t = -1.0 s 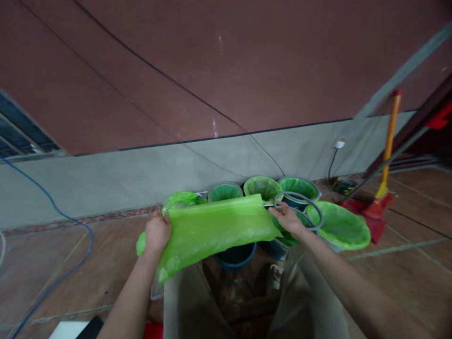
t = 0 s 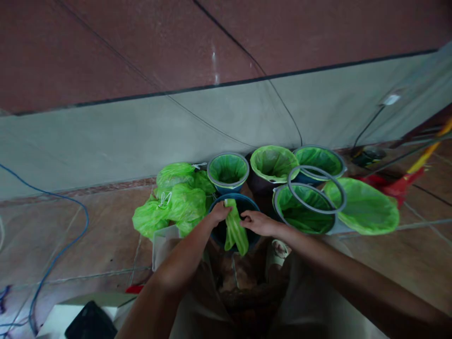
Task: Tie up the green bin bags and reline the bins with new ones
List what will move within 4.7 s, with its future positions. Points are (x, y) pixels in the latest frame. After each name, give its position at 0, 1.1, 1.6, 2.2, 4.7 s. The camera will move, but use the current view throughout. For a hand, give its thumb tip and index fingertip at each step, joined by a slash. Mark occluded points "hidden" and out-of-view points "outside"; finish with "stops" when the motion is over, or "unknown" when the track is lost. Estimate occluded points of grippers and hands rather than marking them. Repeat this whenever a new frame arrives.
right hand: (239, 223)/(238, 221) (248, 232)/(243, 216) (244, 208)/(243, 212) (256, 207)/(252, 195) unknown

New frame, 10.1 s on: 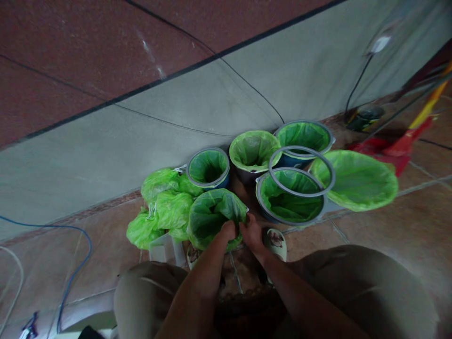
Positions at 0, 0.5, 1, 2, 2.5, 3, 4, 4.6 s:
green bin bag: (216, 218) (217, 219) (218, 220) (218, 220) (219, 221) (225, 214) (222, 213) (226, 217)
blue plastic bin: (218, 221) (217, 221) (215, 221) (215, 221) (215, 221) (215, 221) (216, 209) (221, 214)

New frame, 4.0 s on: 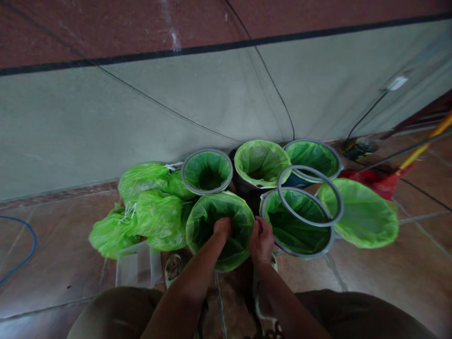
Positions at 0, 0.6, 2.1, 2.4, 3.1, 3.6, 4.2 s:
green bin bag: (220, 230) (222, 234) (218, 243) (218, 245) (219, 247) stops
blue plastic bin: (220, 233) (221, 236) (218, 245) stops
right hand: (257, 223)/(254, 218) (246, 204)/(244, 203) (232, 207)/(229, 207) (235, 205)/(230, 203) (229, 210)/(227, 208) (229, 208)/(225, 202) (222, 208)/(220, 208)

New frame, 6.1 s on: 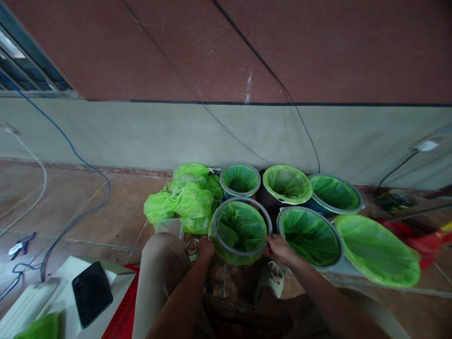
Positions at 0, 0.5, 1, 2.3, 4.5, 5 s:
left hand: (210, 241)/(213, 241) (211, 239)/(209, 238) (209, 232)/(211, 234) (251, 228)/(250, 229) (214, 227)/(213, 229) unknown

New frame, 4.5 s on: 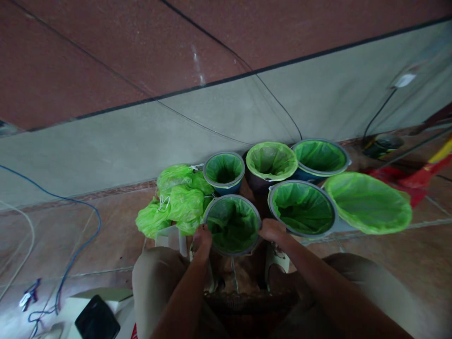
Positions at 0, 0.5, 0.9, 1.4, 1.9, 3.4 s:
green bin bag: (232, 224) (233, 225) (234, 226) (250, 242) (255, 241) (249, 239)
blue plastic bin: (232, 227) (233, 229) (234, 230) (241, 240) (240, 245) (243, 249)
grey bin rim ring: (232, 224) (233, 225) (234, 226) (251, 238) (260, 240) (250, 242)

